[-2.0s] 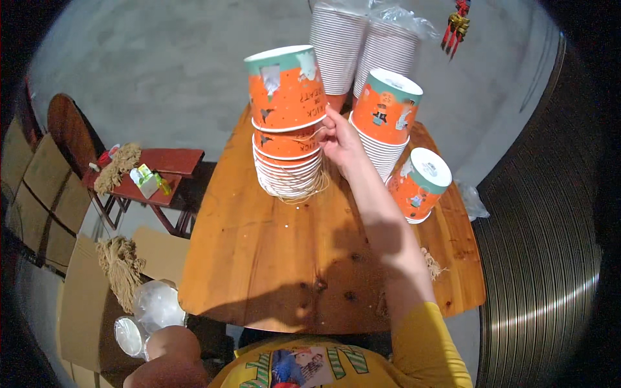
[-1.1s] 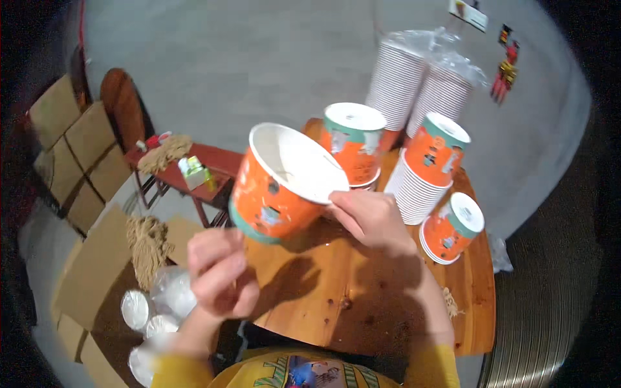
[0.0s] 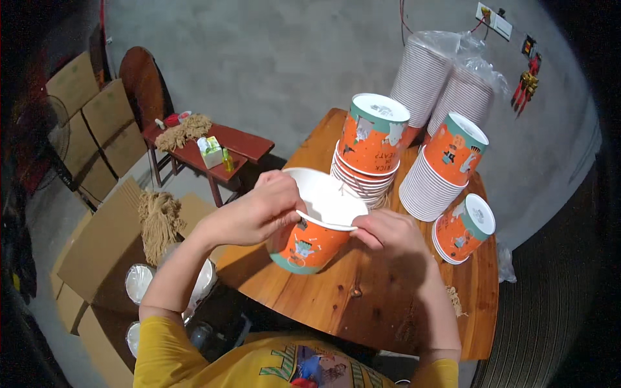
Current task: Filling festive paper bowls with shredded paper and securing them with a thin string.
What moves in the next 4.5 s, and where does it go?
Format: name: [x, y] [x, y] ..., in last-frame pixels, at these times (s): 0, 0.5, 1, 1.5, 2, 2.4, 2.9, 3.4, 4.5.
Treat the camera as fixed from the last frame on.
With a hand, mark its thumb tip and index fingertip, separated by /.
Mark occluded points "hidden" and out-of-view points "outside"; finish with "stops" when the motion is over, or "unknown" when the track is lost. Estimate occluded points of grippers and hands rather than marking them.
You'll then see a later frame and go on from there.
orange Halloween paper bowl with string handle: [315, 221] [323, 260] [343, 269] [342, 269] [340, 262] [337, 255] [327, 154] [372, 105] [379, 128]
left hand: [298, 217]/[296, 214] [302, 275]/[300, 270] [306, 307]/[312, 301] [314, 305]/[320, 296] [317, 301]/[318, 293] [299, 259]/[310, 252] [268, 202]/[277, 187] [297, 268]/[302, 263] [356, 299]/[360, 296]
right hand: [358, 232]/[361, 224] [368, 251]/[362, 247] [349, 243]/[351, 243] [343, 245]/[346, 244] [343, 241]/[347, 241] [367, 265]/[367, 247] [371, 178]/[367, 184] [397, 146]/[392, 154] [474, 222]/[476, 220]

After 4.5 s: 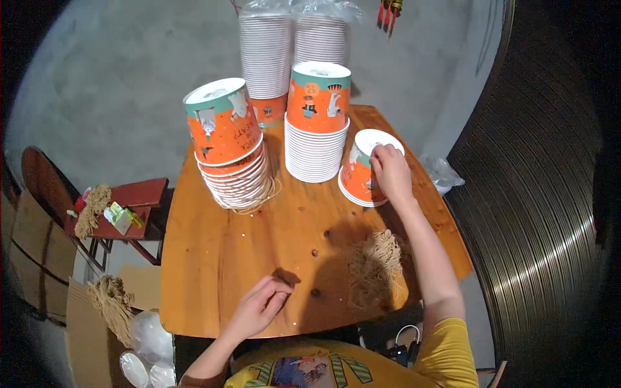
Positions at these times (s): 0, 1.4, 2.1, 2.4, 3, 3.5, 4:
orange Halloween paper bowl: [370, 167] [396, 168] [392, 169] [393, 169] [417, 178] stops
orange Halloween paper bowl: hidden [377, 206] [372, 154] [381, 150] [379, 159] [352, 177] [348, 197]
orange Halloween paper bowl: hidden [368, 210] [303, 147] [319, 160] [321, 176] [291, 232] [295, 246]
left hand: [284, 295]/[288, 290] [351, 184]/[359, 186] [293, 166]/[286, 157] [310, 176]/[310, 164] [314, 195]/[313, 184] [274, 268]/[277, 257] [268, 289]/[278, 277]
right hand: [375, 159]/[378, 155] [424, 163]/[424, 162] [414, 189]/[408, 184] [411, 194]/[406, 190] [375, 180]/[401, 150] [382, 169]/[382, 159] [391, 210]/[396, 205]

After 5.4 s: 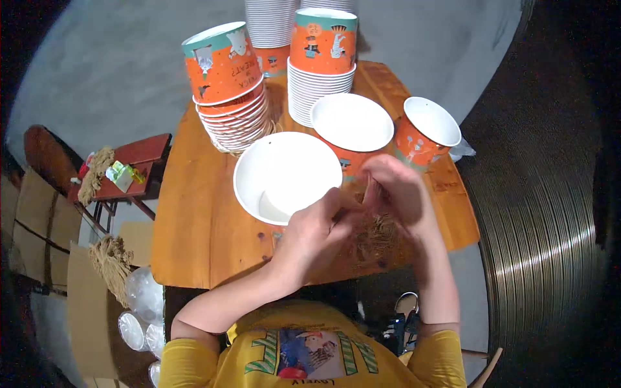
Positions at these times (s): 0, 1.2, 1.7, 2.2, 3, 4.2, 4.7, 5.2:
thin beige string: [367, 194] [312, 223] [311, 222] [311, 222] [314, 214] [337, 200] stops
left hand: [358, 221]/[349, 207] [287, 230]/[297, 213] [290, 229]/[301, 211] [297, 226]/[304, 207] [309, 187]/[306, 190] [329, 208]/[330, 211] [329, 210]/[327, 207] [330, 200]/[330, 199]
right hand: [375, 166]/[363, 175] [316, 227]/[320, 227] [314, 224]/[319, 223] [315, 220]/[320, 220] [318, 234]/[322, 234] [338, 209]/[347, 206] [341, 202]/[346, 202] [344, 206]/[345, 206]

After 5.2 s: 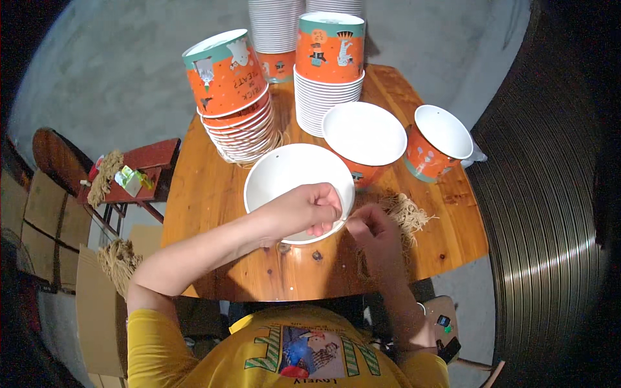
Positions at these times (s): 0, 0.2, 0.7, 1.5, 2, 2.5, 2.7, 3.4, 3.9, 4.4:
left hand: [337, 218]/[337, 216] [340, 223]/[340, 221] [338, 221]/[333, 226] [349, 225]/[339, 227] [345, 215]/[347, 215] [340, 224]/[344, 205] [341, 222]/[346, 200] [346, 212]/[355, 190] [338, 218]/[345, 204] [337, 220]/[337, 214]
right hand: [350, 223]/[352, 223] [349, 223]/[352, 223] [350, 222]/[356, 223] [357, 214]/[361, 218] [341, 230]/[349, 228] [356, 216]/[357, 211] [345, 222]/[352, 216] [351, 215]/[354, 214] [352, 219]/[355, 219] [345, 227]/[348, 221]

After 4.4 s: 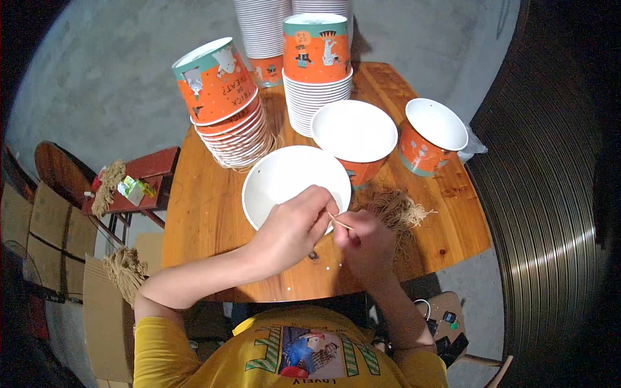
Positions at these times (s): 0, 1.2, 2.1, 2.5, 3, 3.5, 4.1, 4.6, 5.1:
orange Halloween paper bowl: [296, 193] [296, 193] [296, 193] [296, 193] [296, 193] [297, 195] [284, 197] [278, 194] [274, 197]
thin beige string: [337, 221] [347, 217] [338, 218] [343, 218] [345, 220] [349, 225] [292, 213] [300, 195] [291, 198]
left hand: [327, 218]/[327, 212] [337, 219]/[341, 203] [321, 213]/[326, 209] [325, 217]/[325, 213] [329, 215]/[326, 212] [310, 254]/[305, 238] [288, 226]/[282, 222] [289, 236]/[281, 237] [280, 252]/[278, 244]
right hand: [337, 225]/[340, 220] [347, 224]/[356, 211] [347, 226]/[354, 223] [354, 226]/[359, 223] [345, 228]/[352, 219] [369, 226]/[370, 221] [302, 202]/[300, 196] [313, 169]/[319, 170] [307, 173]/[310, 168]

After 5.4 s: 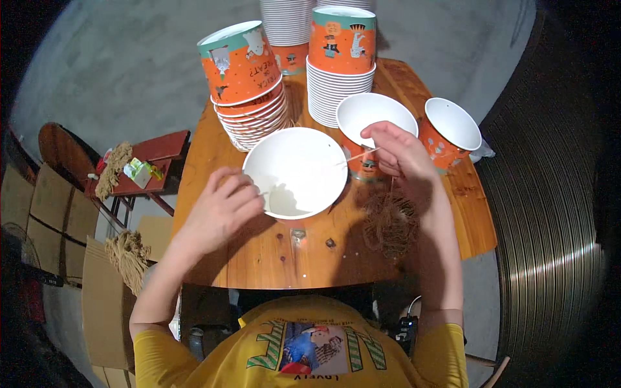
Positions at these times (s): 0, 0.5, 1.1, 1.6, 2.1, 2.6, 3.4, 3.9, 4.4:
orange Halloween paper bowl: [295, 177] [278, 178] [278, 178] [278, 178] [277, 177] [263, 181] stops
thin beige string: [355, 156] [325, 156] [331, 160] [342, 183] [331, 170] [302, 170] [307, 175] [310, 177] [312, 181]
left hand: [250, 214]/[255, 202] [294, 203]/[294, 184] [331, 205]/[330, 204] [338, 188]/[336, 177] [312, 205]/[307, 188] [256, 209]/[277, 175] [268, 218]/[289, 179] [281, 213]/[294, 186] [297, 197]/[292, 196]
right hand: [373, 133]/[362, 138] [355, 127]/[339, 131] [372, 151]/[363, 148] [343, 189]/[341, 181] [342, 194]/[347, 193] [310, 193]/[316, 187] [305, 197]/[312, 191] [304, 200]/[311, 194] [310, 200]/[314, 196]

